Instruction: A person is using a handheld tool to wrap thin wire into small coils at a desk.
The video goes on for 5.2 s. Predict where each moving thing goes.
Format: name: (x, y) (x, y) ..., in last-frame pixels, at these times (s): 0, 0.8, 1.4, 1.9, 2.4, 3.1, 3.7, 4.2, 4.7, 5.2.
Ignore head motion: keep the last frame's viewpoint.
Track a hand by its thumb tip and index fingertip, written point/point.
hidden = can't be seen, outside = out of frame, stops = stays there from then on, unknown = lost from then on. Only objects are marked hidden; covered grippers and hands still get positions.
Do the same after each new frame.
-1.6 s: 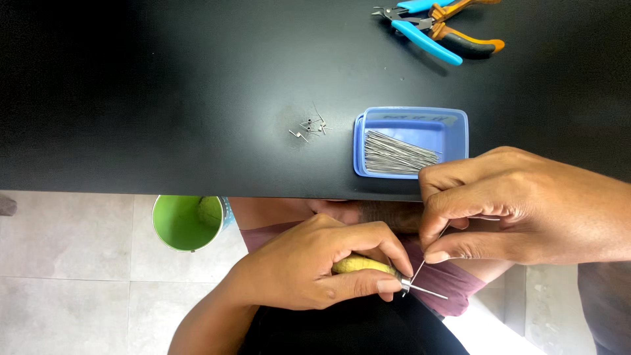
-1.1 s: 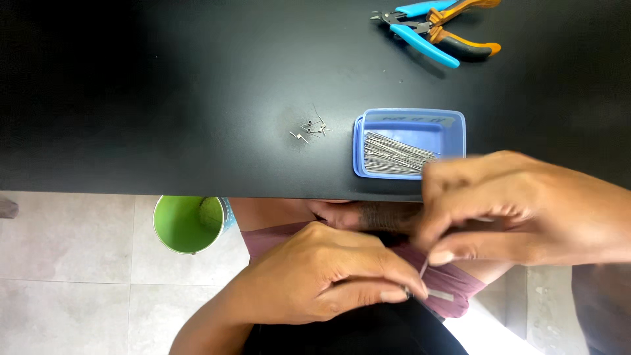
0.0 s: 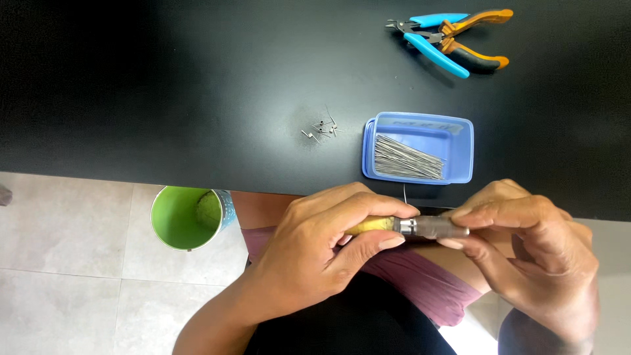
yellow-handled coiling rod: (383, 226) (388, 208) (385, 206) (386, 204) (387, 204) (363, 193) (271, 154) (367, 233) (379, 257) (382, 268)
brown cylindrical winding sleeve: (441, 228) (447, 212) (448, 209) (450, 207) (451, 208) (454, 209) hidden hidden hidden hidden
thin metal wire: (405, 197) (422, 238) (425, 227) (425, 221) (425, 216) (405, 201) (335, 144) stops
left hand: (398, 235)/(409, 212) (402, 211)/(428, 202) (397, 210)/(424, 192) (402, 210)/(425, 194) (401, 208)/(426, 196) (389, 195)/(357, 179) (289, 133)/(268, 142) (374, 234)/(383, 230) (397, 263)/(407, 258) (400, 284)/(408, 272)
right hand: (457, 240)/(472, 219) (473, 214)/(463, 222) (454, 212)/(465, 204) (454, 216)/(475, 205) (430, 230)/(452, 187) (452, 228)/(452, 195) (416, 161)/(433, 154) (436, 170)/(446, 164) (438, 245)/(434, 243) (428, 256)/(429, 254)

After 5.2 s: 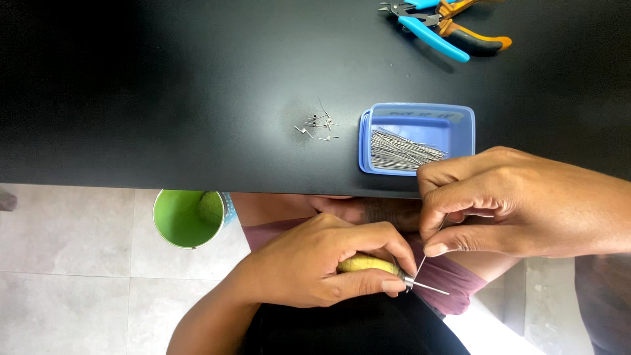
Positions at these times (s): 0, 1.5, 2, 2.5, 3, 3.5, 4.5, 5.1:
yellow-handled coiling rod: (380, 269) (368, 220) (382, 220) (395, 211) (391, 210) (373, 205) (386, 209) (302, 168)
brown cylindrical winding sleeve: hidden (431, 218) (442, 212) (446, 207) (446, 208) (447, 205) (447, 204) (492, 147)
thin metal wire: (421, 266) (388, 183) (414, 256) (420, 209) (417, 229) (417, 223) (417, 203) (333, 167)
left hand: (399, 286)/(407, 271) (383, 228)/(398, 206) (397, 222)/(404, 208) (394, 211)/(408, 197) (389, 206)/(425, 196) (372, 207)/(425, 202) (394, 208)/(396, 207) (319, 139)/(295, 154)
right hand: (429, 254)/(429, 251) (424, 254)/(454, 220) (456, 223)/(457, 207) (464, 218)/(456, 204) (474, 211)/(467, 215) (472, 198)/(469, 218) (440, 215)/(449, 211) (473, 157)/(462, 131)

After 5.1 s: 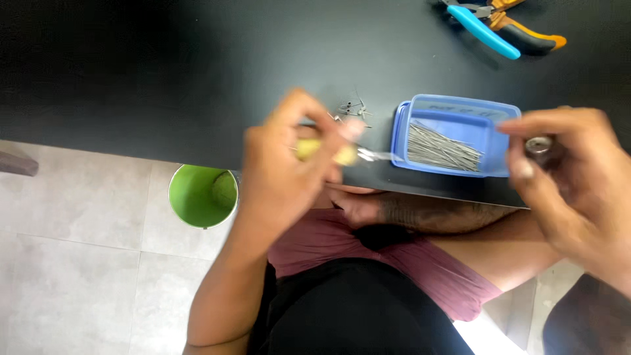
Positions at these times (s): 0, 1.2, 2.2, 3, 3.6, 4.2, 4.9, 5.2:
yellow-handled coiling rod: (337, 153) (402, 239) (408, 227) (405, 210) (429, 208) (435, 207) (407, 196) (437, 208)
brown cylindrical winding sleeve: (538, 148) hidden (526, 159) (468, 216) (478, 210) (487, 209) stops
thin metal wire: hidden (458, 250) (443, 181) (435, 174) (450, 208) (458, 192) (448, 213) (456, 201)
left hand: (359, 124)/(331, 138) (422, 245)/(434, 242) (426, 233)/(443, 231) (426, 223)/(441, 199) (425, 202)/(445, 202) (434, 206)/(454, 192) (405, 203)/(460, 195) (433, 202)/(458, 199)
right hand: (516, 157)/(507, 129) (483, 237)/(477, 239) (501, 191)/(521, 138) (483, 228)/(506, 213) (473, 221)/(502, 208) (502, 224)/(498, 204) (499, 229)/(477, 197) (502, 216)/(499, 205)

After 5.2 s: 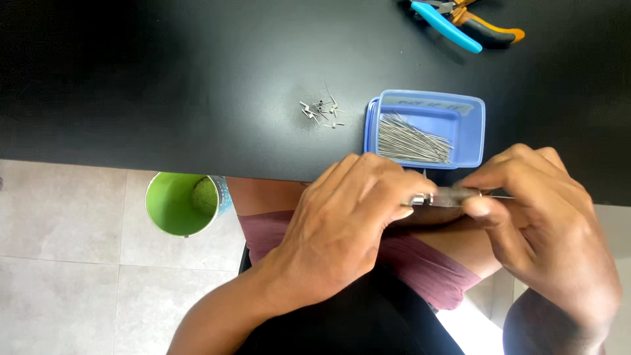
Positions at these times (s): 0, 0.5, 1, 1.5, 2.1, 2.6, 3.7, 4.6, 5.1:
yellow-handled coiling rod: (408, 200) (403, 197) (351, 174) (258, 136) (369, 225) (381, 224) (393, 265) (375, 206) (382, 207)
brown cylindrical winding sleeve: (456, 197) (458, 196) (457, 191) hidden hidden (509, 138) (487, 182) (472, 199) (450, 209)
thin metal wire: (427, 192) (431, 201) (398, 181) hidden hidden hidden hidden hidden hidden
thin metal wire: hidden hidden hidden hidden hidden hidden (443, 253) (402, 157) (412, 185)
left hand: (404, 195)/(426, 190) (405, 195)/(419, 189) (381, 164)/(349, 162) (272, 104)/(248, 127) (382, 223)/(386, 224) (392, 239)/(404, 221) (419, 285)/(440, 280) (398, 216)/(409, 199) (407, 218)/(415, 193)
right hand: (471, 204)/(468, 194) (448, 208)/(460, 193) (465, 212)/(479, 190) (428, 143)/(449, 128) (439, 144)/(443, 143) (448, 163)/(449, 160) (459, 248)/(443, 239) (460, 215)/(485, 188) (457, 221)/(475, 193)

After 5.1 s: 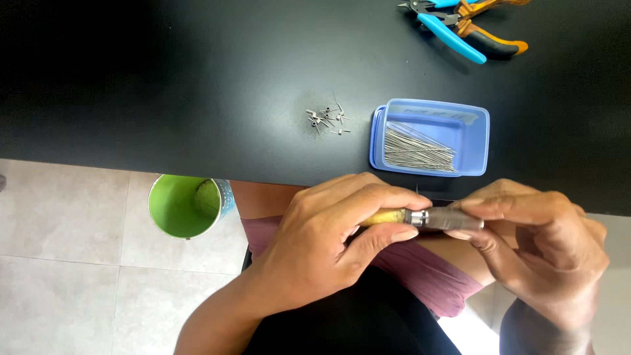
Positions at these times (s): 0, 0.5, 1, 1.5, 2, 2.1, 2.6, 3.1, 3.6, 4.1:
yellow-handled coiling rod: (388, 217) (412, 210) (388, 202) (387, 201) (413, 205) (410, 208) (410, 206) (366, 186) (263, 136) (339, 211)
brown cylindrical winding sleeve: (455, 219) (453, 210) (458, 205) (456, 205) (457, 205) (458, 206) (459, 204) (462, 204) hidden hidden
thin metal wire: (417, 195) (427, 209) (429, 205) (433, 210) (433, 210) (431, 194) (433, 212) (411, 193) (314, 121) hidden
left hand: (413, 229)/(421, 204) (391, 204)/(419, 202) (405, 201)/(431, 190) (399, 201)/(429, 189) (404, 205)/(429, 192) (404, 202)/(418, 199) (411, 202)/(422, 199) (398, 176)/(360, 176) (278, 107)/(251, 128) (352, 199)/(343, 203)
right hand: (461, 232)/(479, 204) (447, 227)/(470, 198) (452, 219)/(478, 196) (454, 216)/(476, 197) (456, 217)/(476, 195) (468, 215)/(468, 205) (442, 211)/(457, 204) (454, 226)/(451, 192) (440, 146)/(444, 125) (437, 155)/(446, 151)

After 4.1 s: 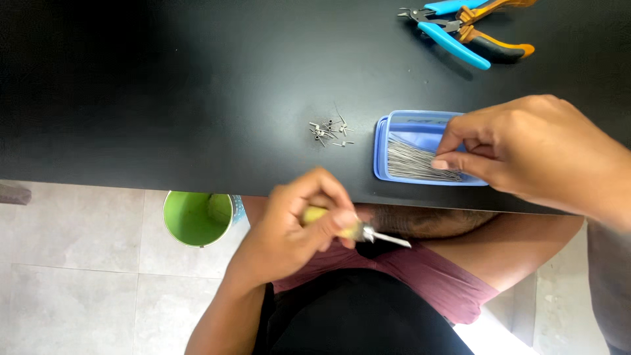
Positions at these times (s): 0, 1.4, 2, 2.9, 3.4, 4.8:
yellow-handled coiling rod: (341, 225) (390, 284) (408, 313) (379, 239) (406, 235) (391, 217)
brown cylindrical winding sleeve: hidden hidden hidden (450, 239) (461, 231) (461, 216)
thin metal wire: hidden (438, 272) (447, 282) (408, 196) (435, 232) (431, 226)
left hand: (353, 213)/(346, 216) (408, 302)/(416, 287) (411, 324)/(436, 322) (403, 255)/(416, 230) (420, 239)/(424, 224) (398, 208)/(440, 209)
right hand: (442, 163)/(451, 158) (439, 267)/(449, 273) (444, 280)/(453, 291) (448, 278)/(482, 245) (485, 236)/(481, 237) (487, 217)/(480, 227)

